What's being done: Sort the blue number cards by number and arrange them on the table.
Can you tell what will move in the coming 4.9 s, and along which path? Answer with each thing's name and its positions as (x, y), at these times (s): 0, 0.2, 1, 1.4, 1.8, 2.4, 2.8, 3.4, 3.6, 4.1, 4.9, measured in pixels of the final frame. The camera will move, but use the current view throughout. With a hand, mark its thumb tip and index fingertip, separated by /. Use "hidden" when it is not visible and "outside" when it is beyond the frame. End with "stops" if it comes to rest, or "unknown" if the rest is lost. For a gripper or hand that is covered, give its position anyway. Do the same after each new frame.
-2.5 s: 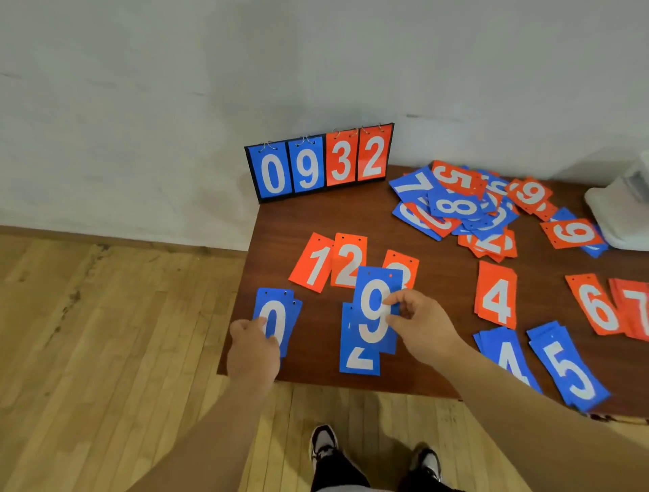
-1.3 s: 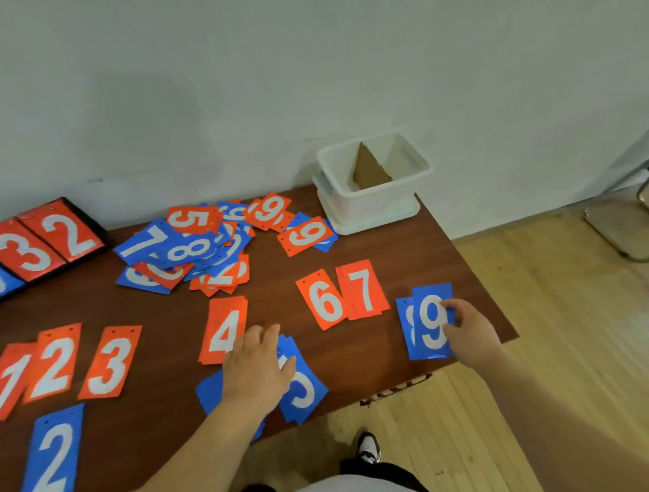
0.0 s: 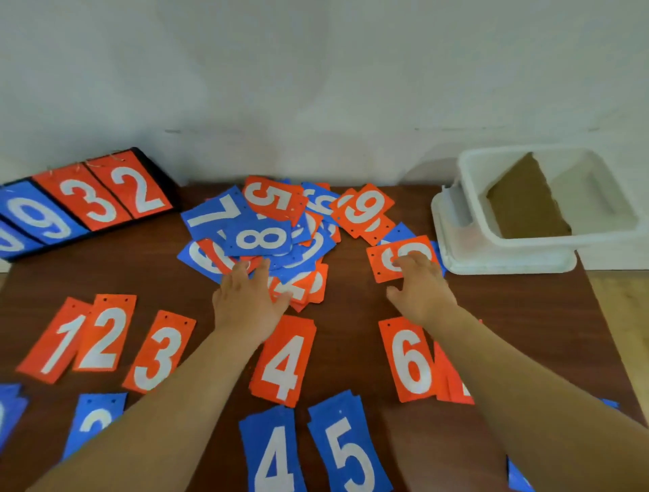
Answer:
blue 8 card: (260, 238) (266, 239) (272, 241) (288, 305) outside (424, 440) (390, 431) (533, 478) (545, 452) (519, 437) (522, 424)
red 6 card: (402, 259) (399, 260) (408, 268) (403, 295) (432, 449) (286, 450) (244, 433) (383, 408) (413, 376) (402, 354) (412, 364)
left hand: (290, 288)/(262, 255) (275, 257)/(255, 224) (253, 241)/(254, 221) (263, 295)/(266, 281) outside (259, 463)/(261, 443) (227, 433)/(238, 409) (375, 412)/(395, 379) (411, 379)/(420, 350) (407, 364)/(407, 337) (327, 331)/(303, 301)
right hand: (390, 289)/(396, 261) (397, 273)/(389, 248) (408, 255)/(399, 249) (419, 276)/(416, 268) (460, 438)/(459, 439) (469, 462)/(477, 460) (427, 460)/(418, 463) outside outside/(578, 459) (545, 457)/(544, 421) (441, 323)/(438, 298)

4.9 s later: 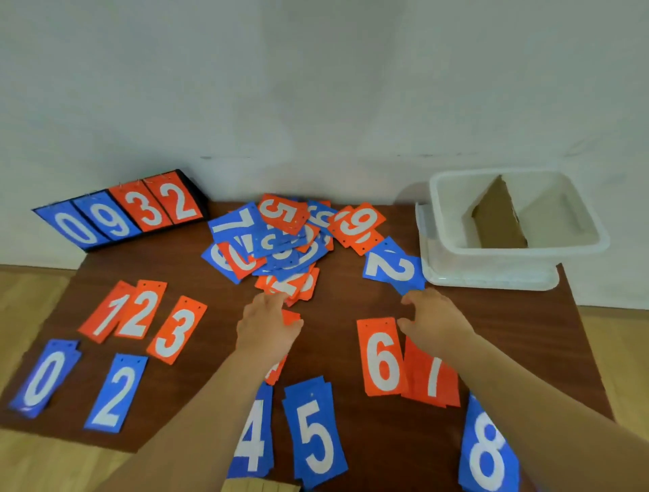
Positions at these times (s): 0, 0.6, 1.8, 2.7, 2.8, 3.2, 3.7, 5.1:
blue 3 card: (276, 241) (277, 240) (275, 293) (362, 414) (354, 426) (263, 437) (72, 468) (168, 404)
blue 2 card: (391, 267) (382, 266) (362, 263) (461, 367) (456, 375) (381, 399) (152, 418) (161, 362)
left hand: (302, 317)/(286, 293) (272, 248)/(263, 227) (257, 296)/(259, 285) (327, 423)/(338, 406) (318, 437)/(328, 422) (228, 448)/(215, 425) (12, 477)/(11, 444) (129, 369)/(134, 346)
right hand: (401, 320)/(403, 299) (373, 278)/(383, 252) (382, 253)/(373, 235) (505, 372)/(504, 350) (495, 383)/(497, 357) (408, 404)/(417, 379) (198, 406)/(197, 375) (185, 383)/(198, 358)

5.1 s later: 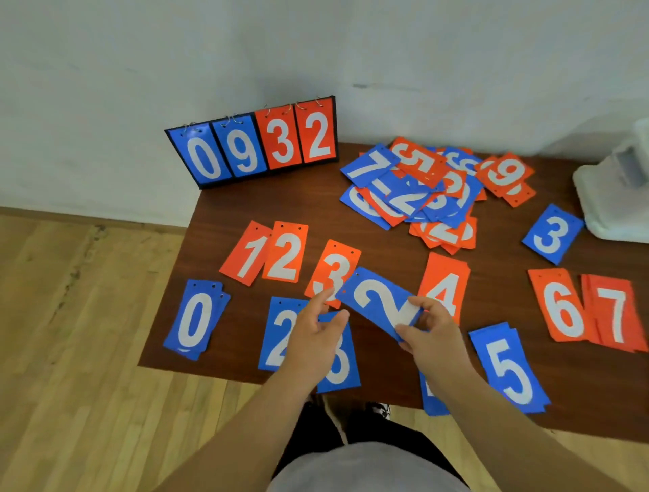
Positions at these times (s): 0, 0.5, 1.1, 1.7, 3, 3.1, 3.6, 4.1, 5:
blue 2 card: (379, 302) (285, 333) (287, 339) stops
blue 2 card: (406, 197) (406, 197) (406, 197) (406, 197) (404, 201) (406, 196) (372, 197) (314, 236) (233, 301)
blue 3 card: (553, 233) (553, 233) (553, 233) (553, 233) (552, 231) (553, 229) (532, 241) (443, 263) (328, 314)
left hand: (343, 308)/(335, 286) (265, 329)/(281, 312) (293, 351)/(293, 319) (349, 294)/(337, 260) (415, 212)/(403, 194) (412, 207)/(406, 197) (369, 202)/(364, 184) (311, 255)/(309, 230) (215, 335)/(207, 313)
right hand: (398, 326)/(408, 301) (357, 331)/(360, 318) (378, 335)/(386, 319) (449, 305)/(459, 283) (534, 239)/(557, 226) (542, 237)/(559, 221) (531, 249)/(542, 229) (455, 270)/(456, 248) (332, 325)/(332, 293)

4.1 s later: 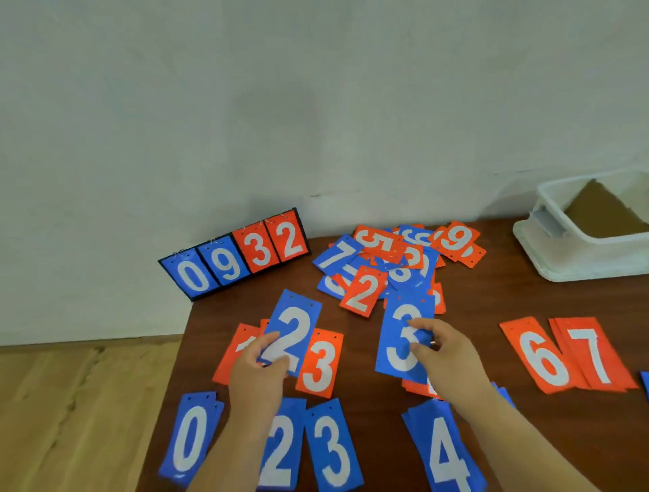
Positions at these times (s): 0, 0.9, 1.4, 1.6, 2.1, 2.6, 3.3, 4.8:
blue 2 card: (289, 332) (219, 413) (287, 442) stops
blue 3 card: (405, 336) (309, 408) (333, 446) stops
red 2 card: (363, 291) (363, 291) (363, 291) (363, 291) (363, 291) (363, 291) (364, 295) (270, 336)
red 3 card: hidden hidden (470, 254) (470, 254) (470, 254) (470, 254) (483, 274) (342, 336)
left hand: (285, 352)/(280, 329) (201, 454)/(192, 431) (271, 471)/(273, 447) (281, 470)/(275, 443) (295, 379)/(286, 355) (368, 304)/(350, 284) (382, 300)/(364, 280) (262, 341)/(265, 316)
right hand: (416, 342)/(410, 321) (313, 419)/(308, 387) (336, 459)/(329, 428) (330, 460)/(329, 426) (372, 371)/(384, 344) (463, 297)/(472, 283) (478, 278)/(491, 277) (369, 344)/(352, 318)

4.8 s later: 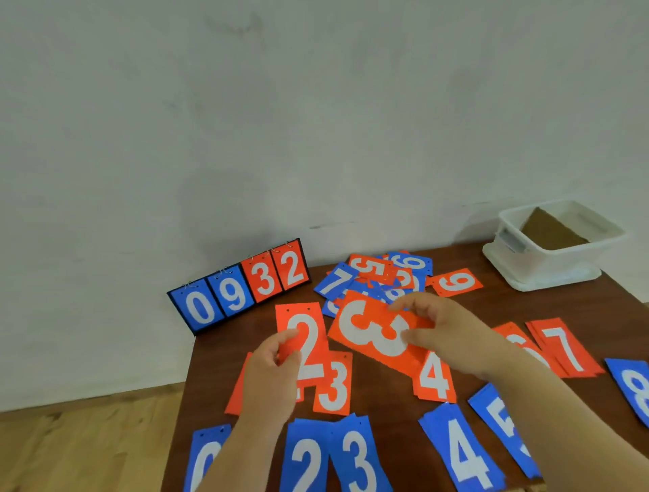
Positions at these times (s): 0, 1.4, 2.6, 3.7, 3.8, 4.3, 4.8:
red 2 card: (303, 344) (264, 355) (299, 382) stops
red 3 card: (377, 330) (364, 342) (333, 385) stops
blue 1 card: hidden (358, 294) (358, 294) (364, 298) (365, 297) (368, 299) (381, 285)
left hand: (300, 347)/(302, 322) (260, 357)/(257, 339) (358, 336)/(345, 313) (358, 306)/(367, 285) (359, 306)/(366, 287) (367, 311)/(370, 285) (377, 281)/(379, 267)
right hand: (401, 334)/(386, 312) (369, 342)/(371, 326) (431, 331)/(446, 308) (457, 288)/(453, 271) (457, 290)/(457, 273) (456, 284)/(456, 278) (471, 284)/(469, 276)

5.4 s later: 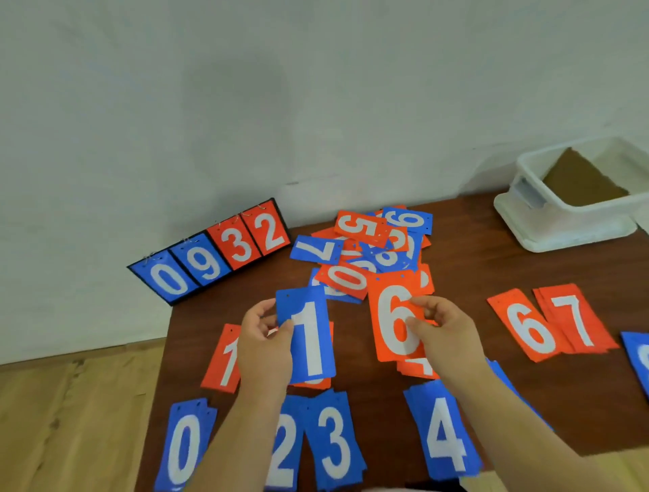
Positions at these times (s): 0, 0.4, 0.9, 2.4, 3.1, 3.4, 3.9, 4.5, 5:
red 6 card: (396, 315) (309, 386) (320, 420) (533, 321) (524, 310) stops
blue 1 card: (305, 334) (180, 435) (223, 452) (240, 434) stops
blue 6 card: (407, 219) (407, 219) (407, 219) (407, 219) (407, 219) (407, 219) (407, 219) (410, 220) (439, 229)
left hand: (288, 317)/(275, 302) (161, 422)/(147, 407) (220, 441)/(202, 416) (523, 326)/(514, 310) (399, 322)/(382, 310) (344, 317)/(325, 303) (323, 274)/(313, 251) (327, 262)/(328, 229) (319, 254)/(314, 227)
right hand: (409, 315)/(411, 300) (319, 381)/(320, 364) (326, 414)/(331, 399) (556, 319)/(548, 307) (481, 297)/(476, 284) (428, 289)/(427, 276) (403, 258)/(406, 248) (407, 232)/(420, 212) (442, 232)/(454, 221)

